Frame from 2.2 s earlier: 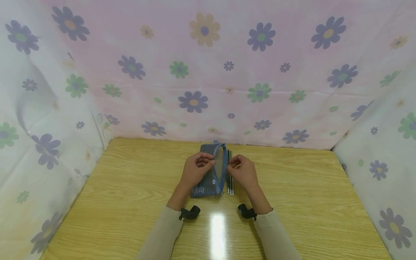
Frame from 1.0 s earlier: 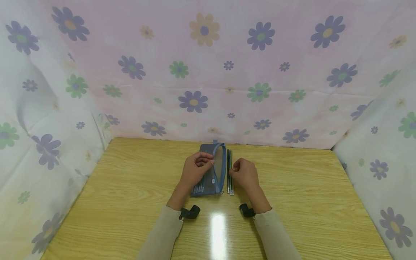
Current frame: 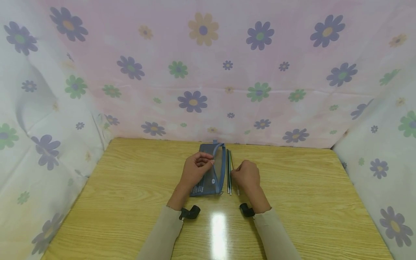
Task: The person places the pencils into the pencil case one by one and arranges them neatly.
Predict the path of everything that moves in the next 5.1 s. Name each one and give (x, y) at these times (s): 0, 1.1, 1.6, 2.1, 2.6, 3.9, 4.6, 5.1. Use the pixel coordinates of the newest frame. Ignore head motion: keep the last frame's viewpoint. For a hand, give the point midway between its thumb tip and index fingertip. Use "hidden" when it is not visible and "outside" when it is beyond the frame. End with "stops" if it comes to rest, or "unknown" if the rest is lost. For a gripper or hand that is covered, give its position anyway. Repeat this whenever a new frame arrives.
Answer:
yellow striped pencil: (235, 173) (237, 174) (237, 174) (237, 174) (235, 175) (228, 171) (224, 169) (222, 168)
right hand: (232, 176) (232, 176) (233, 176) (231, 176) (231, 176) (224, 172) (221, 169) (219, 169)

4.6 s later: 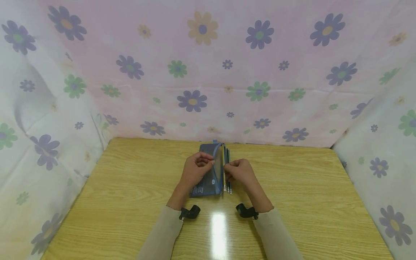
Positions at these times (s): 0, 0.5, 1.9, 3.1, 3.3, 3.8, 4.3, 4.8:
right hand: (221, 169) (219, 169) (219, 166) (226, 166) (227, 167) (227, 171) stops

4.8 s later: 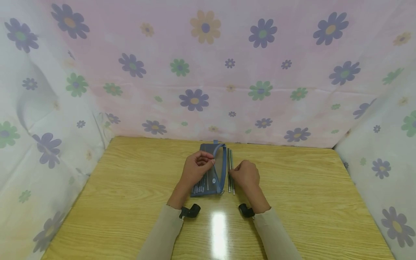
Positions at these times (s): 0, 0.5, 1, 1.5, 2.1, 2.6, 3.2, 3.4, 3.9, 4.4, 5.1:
light blue striped pencil: (233, 172) (235, 173) (235, 173) (234, 172) (232, 171) (228, 169) (224, 167) (224, 167) (222, 168) (220, 169) (219, 170)
right hand: (228, 174) (230, 175) (230, 176) (228, 175) (227, 173) (224, 171) (221, 169) stops

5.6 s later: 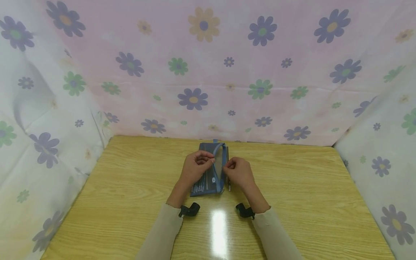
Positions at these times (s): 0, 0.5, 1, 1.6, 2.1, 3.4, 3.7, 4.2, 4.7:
black striped pencil: (229, 169) (228, 169) (229, 171) (231, 174) (231, 172) (225, 169) (222, 169) (221, 168) (218, 168)
right hand: (221, 169) (223, 170) (225, 177) (226, 179) (226, 178) (221, 172) (219, 172) stops

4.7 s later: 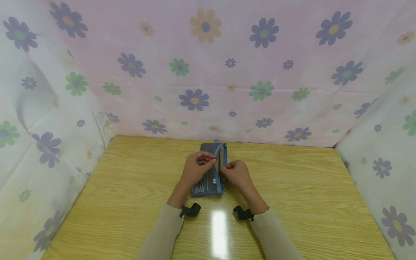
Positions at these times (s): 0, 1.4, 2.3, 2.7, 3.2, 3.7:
left hand: (211, 160) (210, 159) (214, 161) (219, 163) (224, 167) (227, 170)
right hand: (217, 171) (218, 167) (235, 161) (241, 161) stops

